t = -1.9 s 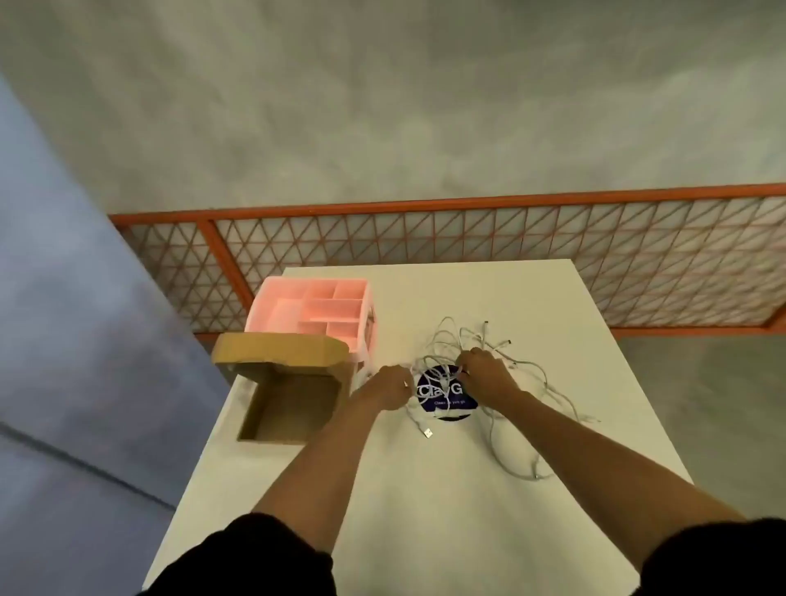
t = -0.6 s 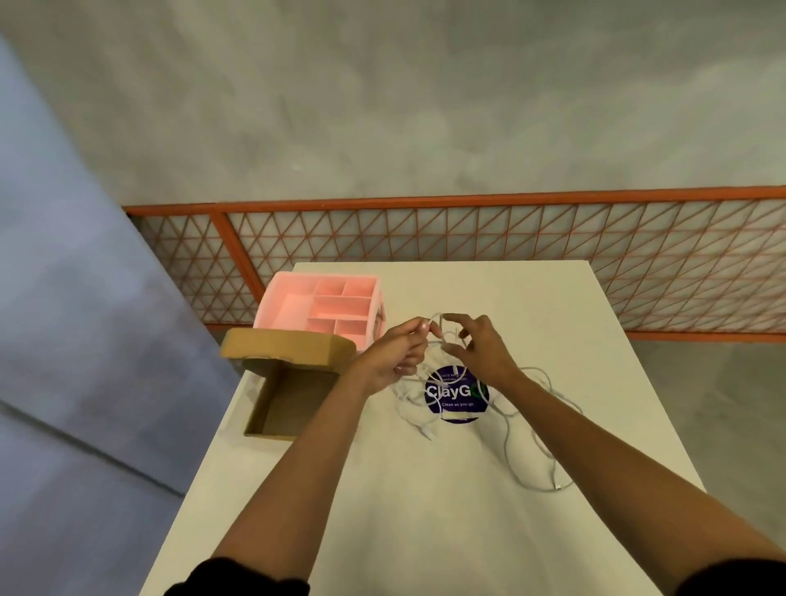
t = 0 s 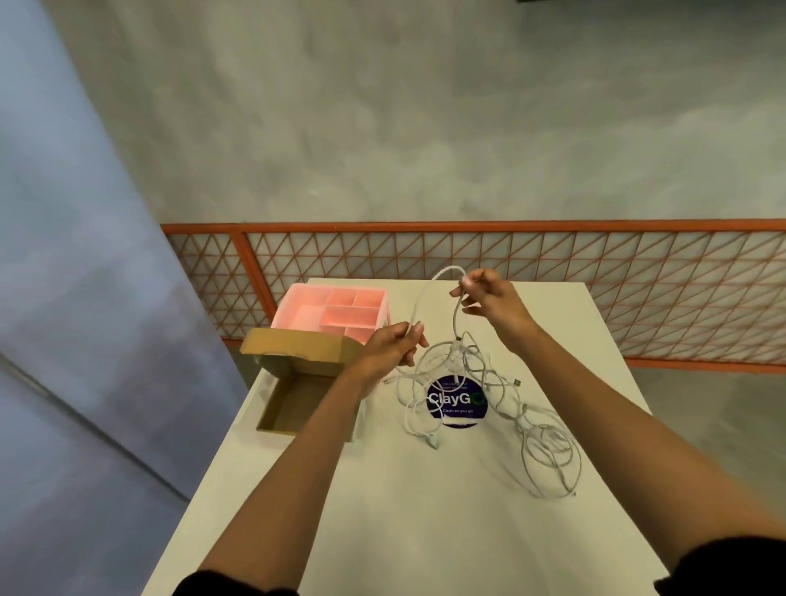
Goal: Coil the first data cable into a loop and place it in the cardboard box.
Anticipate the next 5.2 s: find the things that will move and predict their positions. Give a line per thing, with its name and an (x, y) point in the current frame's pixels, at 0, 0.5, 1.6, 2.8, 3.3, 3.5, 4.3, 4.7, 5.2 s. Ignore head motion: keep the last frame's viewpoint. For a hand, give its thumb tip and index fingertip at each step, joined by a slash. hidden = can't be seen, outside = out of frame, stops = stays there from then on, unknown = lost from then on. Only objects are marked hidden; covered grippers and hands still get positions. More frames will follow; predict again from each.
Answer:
white data cable: (458, 307) (481, 318) (465, 376) (442, 348) (441, 354) (445, 355) (442, 344) (437, 341) (420, 358)
left hand: (422, 325)/(427, 346) (399, 307)/(403, 316) (388, 301)/(411, 296) (414, 326)/(448, 343) (416, 330)/(422, 349) (424, 330)/(429, 347) (416, 326)/(450, 326) (414, 320)/(438, 313) (410, 313)/(415, 298)
right hand: (464, 279)/(463, 283) (474, 260)/(471, 267) (433, 330)/(430, 349) (419, 309)/(427, 314) (422, 308)/(428, 338) (424, 305)/(446, 334) (471, 324)/(460, 338) (462, 346)/(452, 362) (422, 367)/(429, 396)

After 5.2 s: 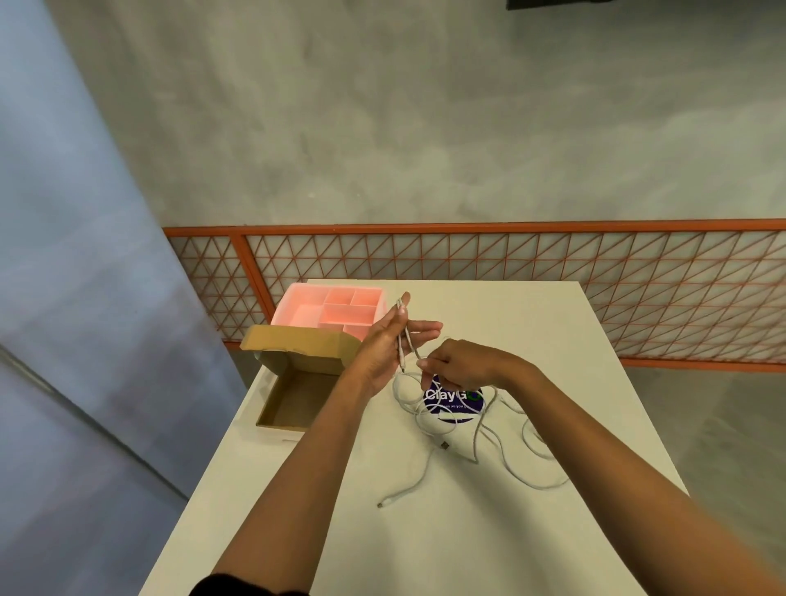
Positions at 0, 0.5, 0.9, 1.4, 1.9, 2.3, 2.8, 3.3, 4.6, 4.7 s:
white data cable: (415, 351) (423, 344) (433, 350) (438, 354) (438, 353) (439, 354) (419, 324) (411, 336) (442, 352) (445, 352)
left hand: (406, 308)/(410, 294) (424, 336)/(442, 330) (420, 332)/(433, 349) (424, 331)/(416, 351) (418, 332)/(420, 348) (428, 334)/(424, 354) (404, 312)/(426, 298) (410, 308)/(412, 291) (434, 340)/(469, 340) (435, 339)/(466, 346)
right hand: (417, 360)/(424, 388) (428, 300)/(443, 324) (437, 293)/(442, 316) (433, 319)/(444, 349) (430, 316)/(446, 345) (437, 293)/(441, 313) (453, 329)/(447, 348) (426, 361)/(430, 387) (452, 290)/(455, 294) (453, 294)/(451, 303)

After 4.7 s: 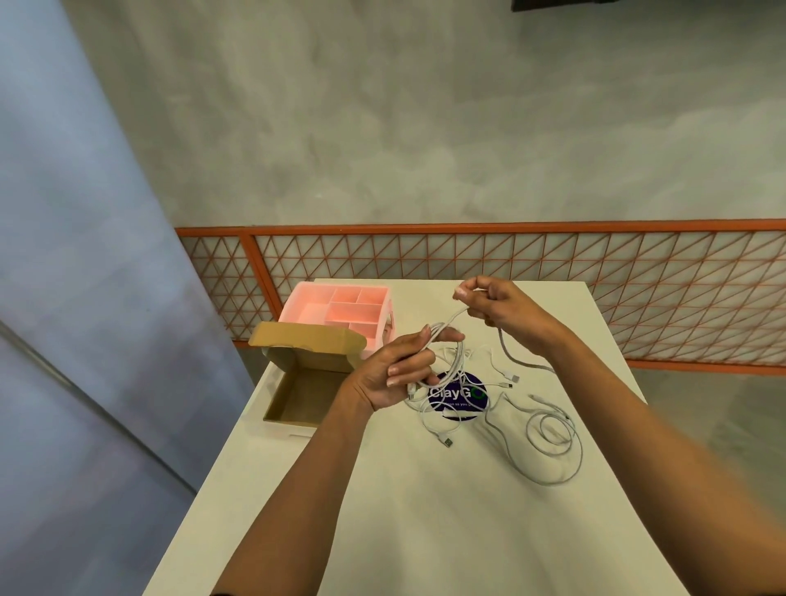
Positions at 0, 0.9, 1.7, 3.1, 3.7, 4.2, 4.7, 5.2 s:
white data cable: (447, 348) (441, 343) (438, 346) (429, 338) (440, 347) (436, 346) (435, 345) (423, 339)
left hand: (438, 334)/(468, 341) (426, 326)/(427, 346) (426, 321)/(420, 344) (411, 315)/(414, 337) (429, 324)/(428, 344) (420, 328)/(424, 346) (418, 323)/(424, 343) (404, 315)/(411, 337)
right hand: (455, 291)/(453, 300) (445, 309)/(451, 330) (446, 303)/(449, 324) (474, 317)/(463, 325) (462, 326)/(452, 329) (433, 340)/(430, 348) (423, 341)/(432, 339) (431, 340)/(443, 331)

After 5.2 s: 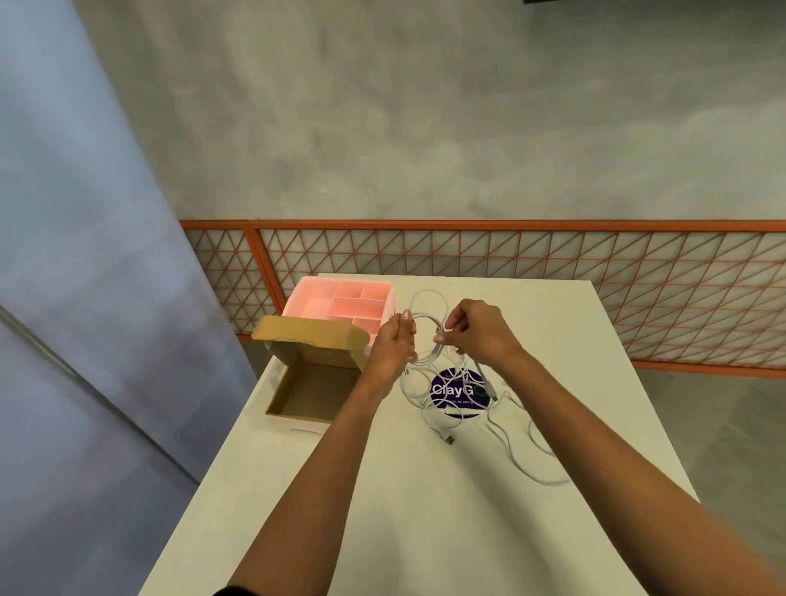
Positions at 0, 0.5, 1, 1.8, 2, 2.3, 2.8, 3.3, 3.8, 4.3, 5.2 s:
white data cable: (427, 335) (428, 338) (421, 343) (426, 347) (431, 346) (441, 352) (429, 348) (415, 341) (415, 347) (429, 350) (423, 353)
left hand: (408, 311)/(415, 333) (412, 319)/(416, 337) (398, 324)/(408, 337) (409, 327)/(417, 344) (409, 327)/(416, 344) (419, 346)/(422, 347) (434, 331)/(435, 331) (409, 319)/(415, 324) (411, 328)/(418, 330) (426, 331)/(433, 337) (423, 333)/(425, 338)
right hand: (435, 337)/(447, 328) (449, 292)/(440, 304) (479, 262)/(471, 288) (445, 320)/(446, 331) (457, 314)/(456, 328) (458, 315)/(455, 328) (456, 312)/(454, 327) (488, 326)/(471, 333) (480, 314)/(473, 324) (467, 318)/(460, 330) (438, 359)/(443, 357)

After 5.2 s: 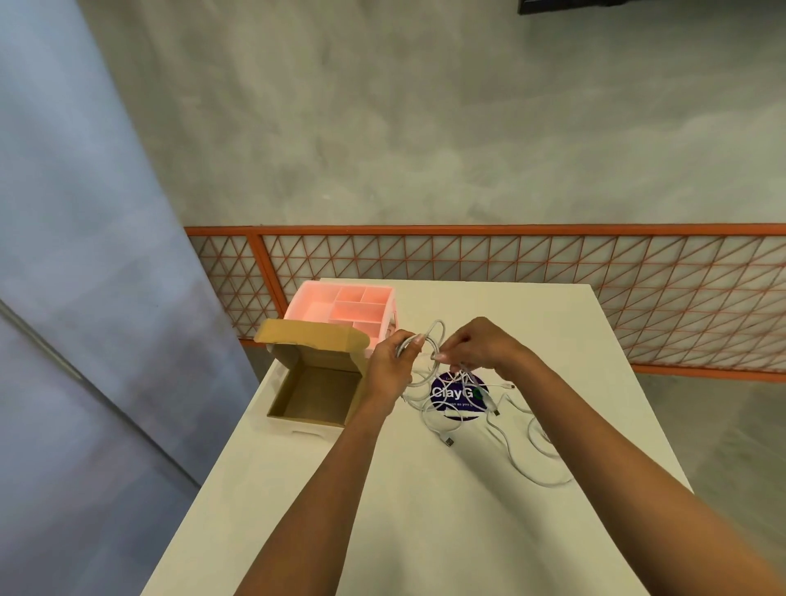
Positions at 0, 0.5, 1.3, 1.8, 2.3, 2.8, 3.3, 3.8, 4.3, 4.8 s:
left hand: (421, 335)/(423, 340) (418, 336)/(420, 340) (408, 336)/(409, 343) (412, 335)/(420, 349) (437, 347)/(428, 349) (443, 341)/(441, 333) (438, 344)/(438, 338) (432, 336)/(427, 329) (416, 330)/(412, 328) (417, 329)/(413, 331)
right hand: (436, 360)/(441, 359) (445, 330)/(438, 338) (461, 323)/(454, 334) (504, 313)/(495, 319) (505, 308)/(496, 314) (497, 315)/(491, 314) (450, 355)/(442, 349) (431, 355)/(429, 354) (431, 355)/(427, 364) (448, 365)/(439, 377)

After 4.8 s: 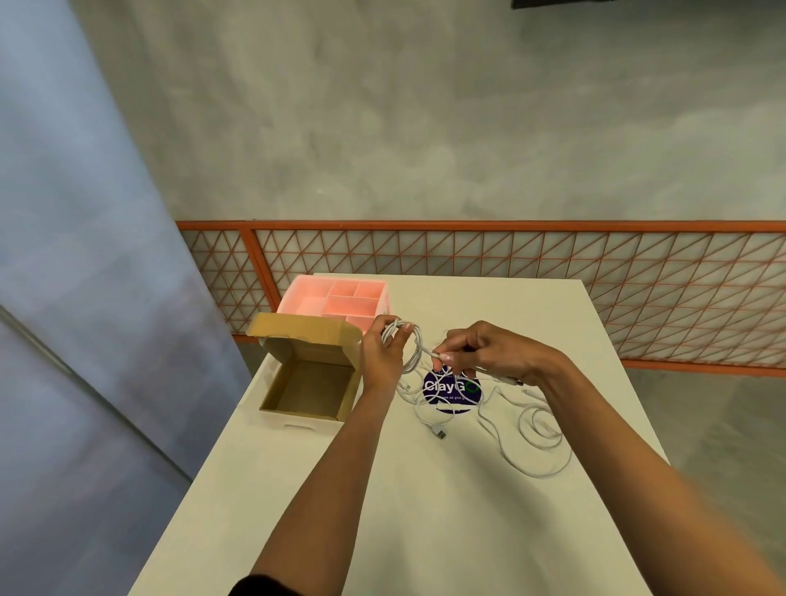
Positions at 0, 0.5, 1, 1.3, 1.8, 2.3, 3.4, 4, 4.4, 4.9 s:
white data cable: (405, 347) (411, 346) (414, 348) (418, 347) (419, 351) (415, 349) (411, 346) (419, 363) (421, 355) (421, 351)
left hand: (410, 322)/(405, 324) (409, 323)/(405, 326) (430, 337)/(424, 324) (434, 333)/(426, 322) (435, 336)/(427, 326) (429, 331)/(423, 324) (419, 324)/(413, 321) (431, 364)/(433, 337) (441, 347)/(435, 334) (435, 335)/(428, 324)
right hand: (439, 358)/(431, 369) (470, 317)/(457, 326) (477, 320)/(465, 329) (472, 316)/(459, 322) (441, 343)/(433, 341) (421, 359)/(422, 348) (455, 346)/(449, 354) (458, 353)/(461, 354) (459, 337)/(457, 338) (447, 328)/(439, 331)

